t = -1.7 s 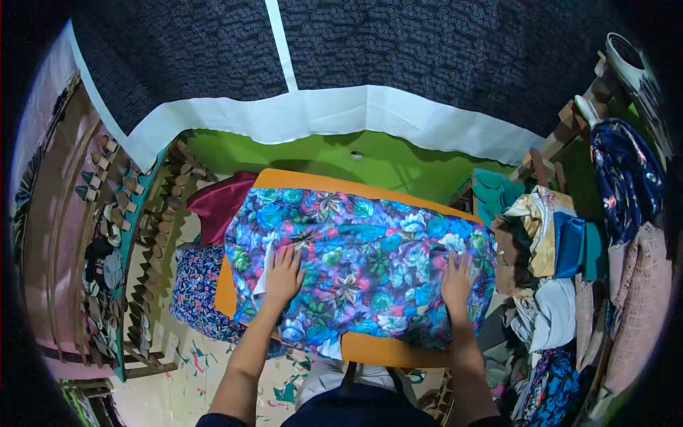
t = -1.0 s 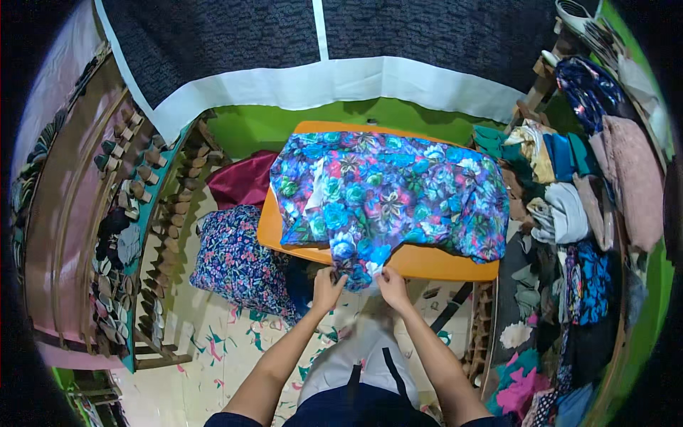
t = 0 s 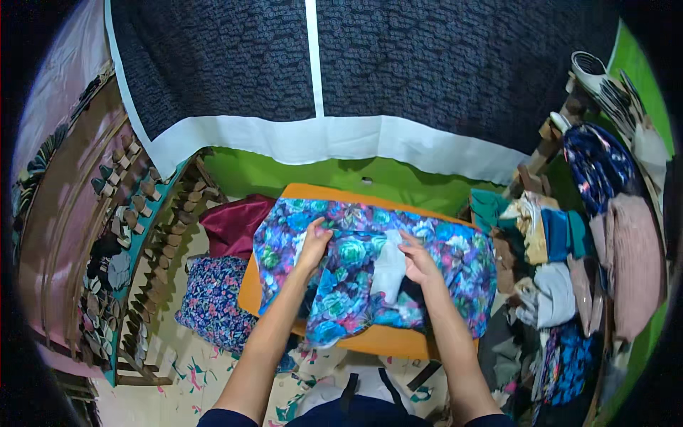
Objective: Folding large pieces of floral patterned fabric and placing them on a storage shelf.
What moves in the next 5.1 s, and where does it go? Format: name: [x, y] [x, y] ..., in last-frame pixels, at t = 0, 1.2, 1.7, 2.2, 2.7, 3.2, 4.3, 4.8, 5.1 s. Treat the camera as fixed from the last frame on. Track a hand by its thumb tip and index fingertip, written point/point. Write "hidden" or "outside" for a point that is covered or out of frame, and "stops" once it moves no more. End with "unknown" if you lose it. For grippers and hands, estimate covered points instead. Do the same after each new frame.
bright blue and purple large-flower fabric: [368, 265] [368, 261] [368, 260] [371, 261] [418, 265] [451, 284] [440, 274] [357, 259] [376, 264]
left hand: [333, 232]/[324, 217] [345, 265]/[344, 249] [287, 225]/[278, 214] [288, 225]/[288, 222] [383, 196]/[393, 185] [473, 254]/[475, 237] [390, 232]/[384, 215] [340, 190]/[342, 167] [397, 200]/[395, 176]
right hand: [402, 248]/[397, 232] [367, 256]/[369, 240] [277, 314]/[284, 282] [299, 300]/[298, 277] [399, 304]/[398, 299] [469, 328]/[470, 327] [380, 310]/[388, 285] [315, 289]/[320, 262] [380, 318]/[387, 295]

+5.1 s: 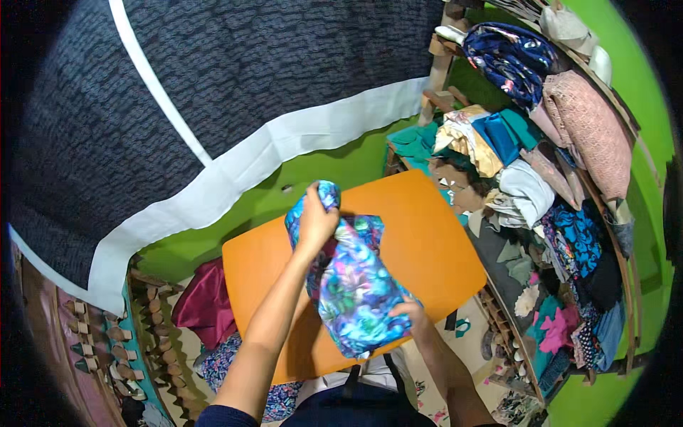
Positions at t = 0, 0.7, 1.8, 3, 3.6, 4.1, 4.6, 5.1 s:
left hand: [327, 206]/[310, 183] [401, 344]/[399, 313] [316, 261]/[314, 262] [316, 333]/[328, 313] [331, 332]/[343, 315] [316, 280]/[325, 282] [326, 273]/[311, 256] [329, 275]/[315, 262]
right hand: [388, 318]/[378, 293] [394, 280]/[405, 259] [381, 242]/[382, 234] [408, 282]/[399, 278] [390, 299]/[369, 307] [385, 259]/[380, 265] [352, 263]/[349, 241] [349, 269]/[348, 252]

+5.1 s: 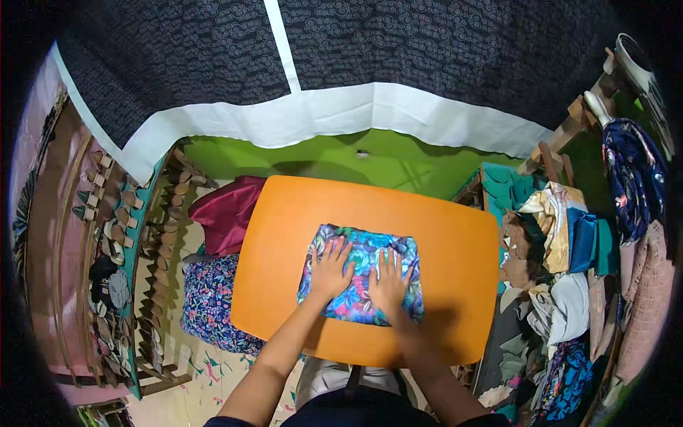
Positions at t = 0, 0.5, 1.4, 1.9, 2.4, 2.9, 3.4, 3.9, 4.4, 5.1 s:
bright blue and purple large-flower fabric: [362, 274] [356, 278] [371, 292] [400, 313] [437, 365] [513, 351] [530, 261] [525, 268] [520, 275] [517, 263]
left hand: [351, 264]/[346, 244] [332, 279]/[312, 261] [333, 290]/[346, 291] [369, 272]/[383, 292] [421, 313]/[427, 334] [499, 284]/[506, 315] [488, 226]/[498, 248] [500, 227]/[509, 249] [470, 237]/[486, 223] [472, 241]/[489, 227]
right hand: [373, 270]/[382, 253] [401, 296]/[413, 280] [369, 330]/[369, 314] [371, 345]/[389, 346] [399, 421]/[423, 418] [513, 407]/[531, 390] [554, 298]/[555, 291] [530, 213]/[556, 206] [524, 236]/[541, 227] [472, 265]/[492, 263]

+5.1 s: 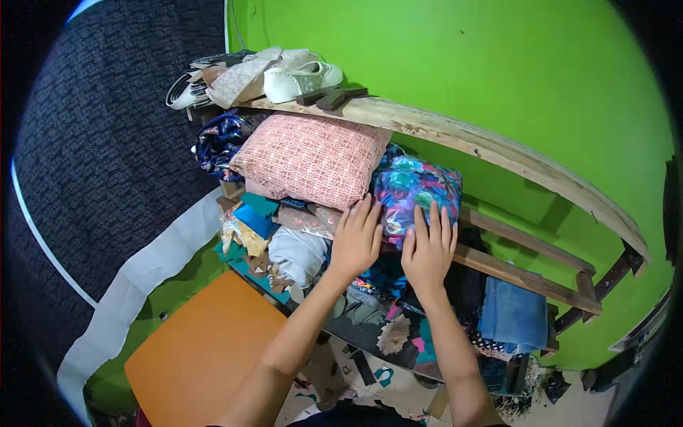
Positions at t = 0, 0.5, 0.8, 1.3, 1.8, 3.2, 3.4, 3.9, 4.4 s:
bright blue and purple large-flower fabric: [418, 197] [407, 208] stops
left hand: [382, 229]/[379, 206] [351, 308]/[350, 286] [328, 387]/[311, 377] outside outside unknown
right hand: [410, 232]/[418, 210] [363, 325]/[363, 313] [333, 384]/[323, 376] outside outside outside unknown

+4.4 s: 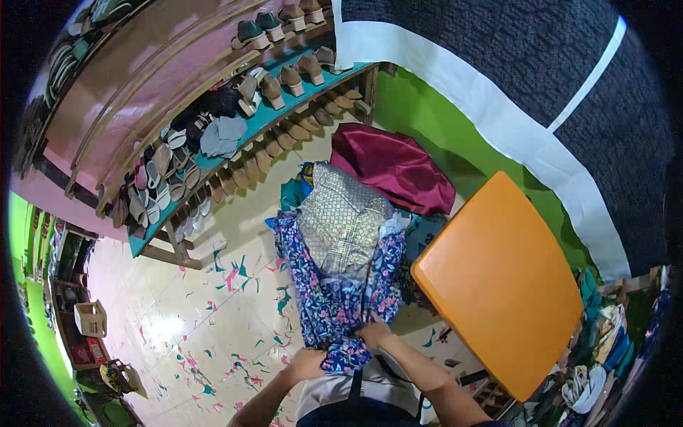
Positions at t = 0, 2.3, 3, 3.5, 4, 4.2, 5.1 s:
navy fabric with small pink flowers: [336, 310] [455, 292] [445, 305] [445, 296] [456, 292] [463, 286] [460, 275]
left hand: [329, 369]/[327, 357] [538, 236]/[535, 227] [509, 245]/[499, 236] [499, 269]/[500, 244] [484, 368]/[494, 357] [475, 365]/[479, 361] [490, 276]/[488, 257]
right hand: [366, 339]/[358, 335] [586, 286]/[587, 279] [562, 287]/[568, 282] [517, 351]/[526, 339] [500, 367]/[513, 357] [498, 380]/[509, 371] [522, 340]/[522, 336]

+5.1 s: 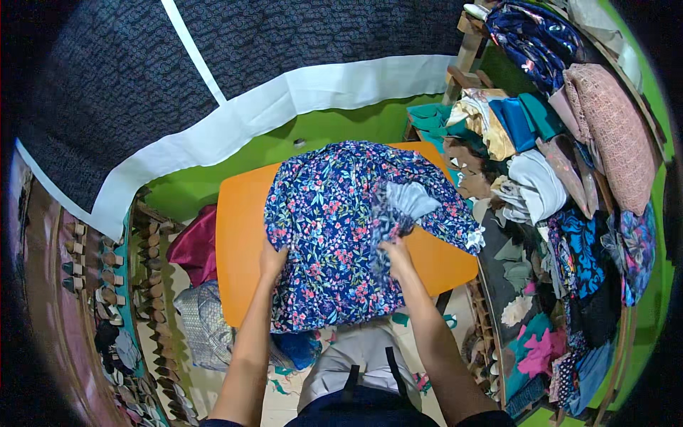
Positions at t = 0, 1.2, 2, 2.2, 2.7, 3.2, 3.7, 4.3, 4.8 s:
navy fabric with small pink flowers: [341, 233] [360, 255] [402, 381] [395, 415] outside [375, 412] [357, 353] [322, 242] [316, 198]
left hand: [290, 248]/[276, 238] [301, 276]/[316, 273] outside/[337, 399] outside outside [269, 426]/[271, 421] [193, 369]/[196, 357] [193, 199]/[201, 192] [207, 167]/[211, 164]
right hand: [381, 245]/[381, 240] [393, 272]/[373, 272] [448, 390]/[429, 371] [436, 417]/[418, 400] outside [472, 321]/[465, 314] [506, 165]/[499, 165] [391, 136]/[384, 126] [384, 91]/[380, 89]

